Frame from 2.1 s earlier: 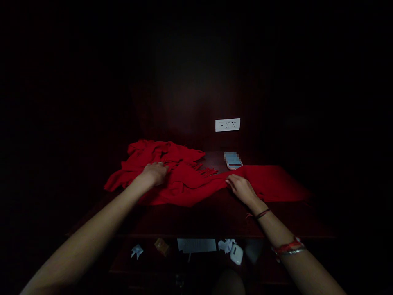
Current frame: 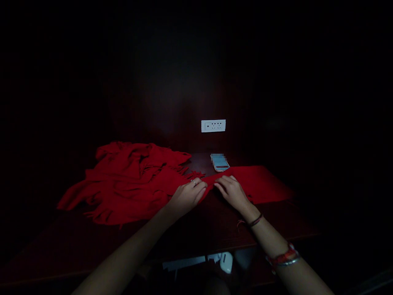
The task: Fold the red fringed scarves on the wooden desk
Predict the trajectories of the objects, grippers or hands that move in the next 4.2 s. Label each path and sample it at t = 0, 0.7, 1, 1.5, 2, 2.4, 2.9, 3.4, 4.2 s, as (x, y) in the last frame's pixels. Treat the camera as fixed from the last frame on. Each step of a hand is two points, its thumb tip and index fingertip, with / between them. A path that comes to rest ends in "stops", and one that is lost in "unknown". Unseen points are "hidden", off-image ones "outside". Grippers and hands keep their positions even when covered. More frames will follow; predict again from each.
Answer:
red fringed scarf: (209, 184) (207, 185) (208, 184) (208, 183) (209, 190) (207, 192) (207, 190) (207, 187) (209, 191)
left hand: (206, 192)/(206, 189) (197, 186)/(204, 184) (203, 192)/(203, 191) (201, 191)/(201, 188) (202, 209)/(204, 210) (211, 181)/(208, 183) (214, 178)/(212, 176) (199, 180)/(199, 179) (200, 191)/(200, 179)
right hand: (216, 184)/(216, 186) (217, 183)/(217, 186) (217, 184)/(217, 186) (217, 184)/(216, 185) (224, 208)/(219, 207) (224, 209)/(216, 205) (226, 207)/(218, 206) (229, 206)/(221, 206) (225, 206)/(222, 208)

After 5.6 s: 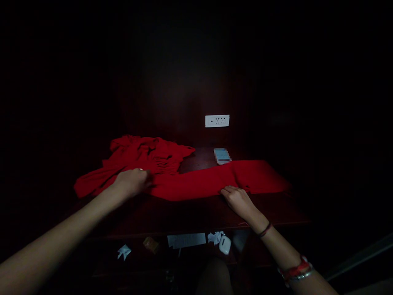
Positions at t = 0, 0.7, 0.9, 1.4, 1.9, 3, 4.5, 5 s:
red fringed scarf: (200, 184) (207, 180) (207, 179) (205, 178) (205, 178) (201, 183) stops

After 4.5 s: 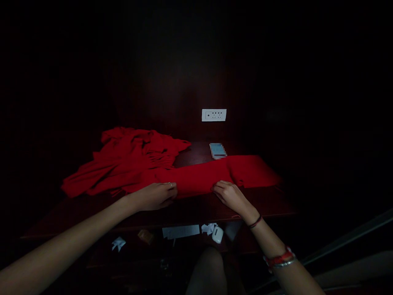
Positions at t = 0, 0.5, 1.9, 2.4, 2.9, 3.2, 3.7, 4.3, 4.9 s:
red fringed scarf: (196, 178) (196, 179) (191, 184) (194, 180) (194, 180) (195, 180) (193, 180) (190, 181) (187, 180)
left hand: (172, 201)/(174, 200) (143, 195)/(156, 197) unknown
right hand: (215, 192)/(215, 193) (215, 194)/(214, 195) (216, 193)/(212, 193) (216, 194)/(212, 193) (210, 199)/(207, 184) (211, 198)/(208, 184) (198, 190)/(198, 177) (199, 196)/(195, 187) (191, 198)/(189, 198)

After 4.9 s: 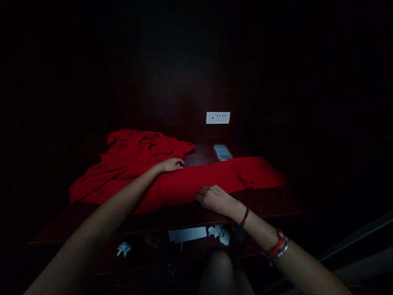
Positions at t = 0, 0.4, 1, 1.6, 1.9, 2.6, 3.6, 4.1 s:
red fringed scarf: (194, 181) (192, 181) (189, 178) (221, 166) (232, 175) (229, 176) (216, 177) (209, 175)
left hand: (183, 168)/(184, 166) (183, 171)/(188, 169) (185, 162)/(187, 161) (239, 132)/(240, 128) (260, 149)/(262, 146) (258, 167)/(258, 160) (189, 190)/(196, 187) (177, 178)/(180, 172)
right hand: (201, 199)/(199, 199) (197, 195)/(194, 195) (198, 190)/(192, 187) (273, 156)/(267, 155) (283, 168)/(281, 169) (283, 177)/(277, 175) (249, 181)/(243, 177) (250, 181)/(243, 175)

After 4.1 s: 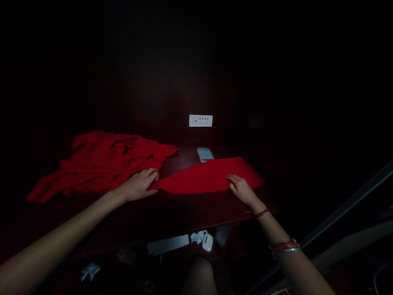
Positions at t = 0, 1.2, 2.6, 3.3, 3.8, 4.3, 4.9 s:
red fringed scarf: (190, 179) (178, 182) (183, 180) stops
left hand: (155, 184)/(159, 177) (121, 189)/(117, 184) (173, 194)/(177, 182) (191, 181)/(191, 172) (186, 181)/(183, 169) (184, 183)/(179, 171) (180, 182)/(179, 171)
right hand: (230, 183)/(224, 178) (231, 182)/(227, 178) (217, 196)/(207, 187) (202, 179)/(199, 170) (195, 179)/(193, 170) (193, 181)/(195, 172) (192, 173)/(194, 162)

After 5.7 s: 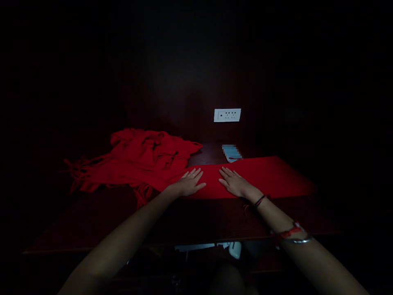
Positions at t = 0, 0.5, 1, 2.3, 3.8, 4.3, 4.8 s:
red fringed scarf: (209, 181) (209, 181) (213, 177) (217, 164) (234, 183) (235, 182) (237, 180)
left hand: (206, 185)/(202, 173) (207, 187)/(206, 177) (200, 189)/(205, 190) (221, 140)/(225, 135) (207, 176)/(208, 171) (197, 165)/(196, 166) (213, 193)/(216, 179)
right hand: (217, 180)/(218, 170) (216, 183)/(214, 174) (220, 200)/(217, 193) (253, 174)/(243, 167) (236, 167)/(233, 163) (226, 179)/(220, 168) (222, 182)/(218, 172)

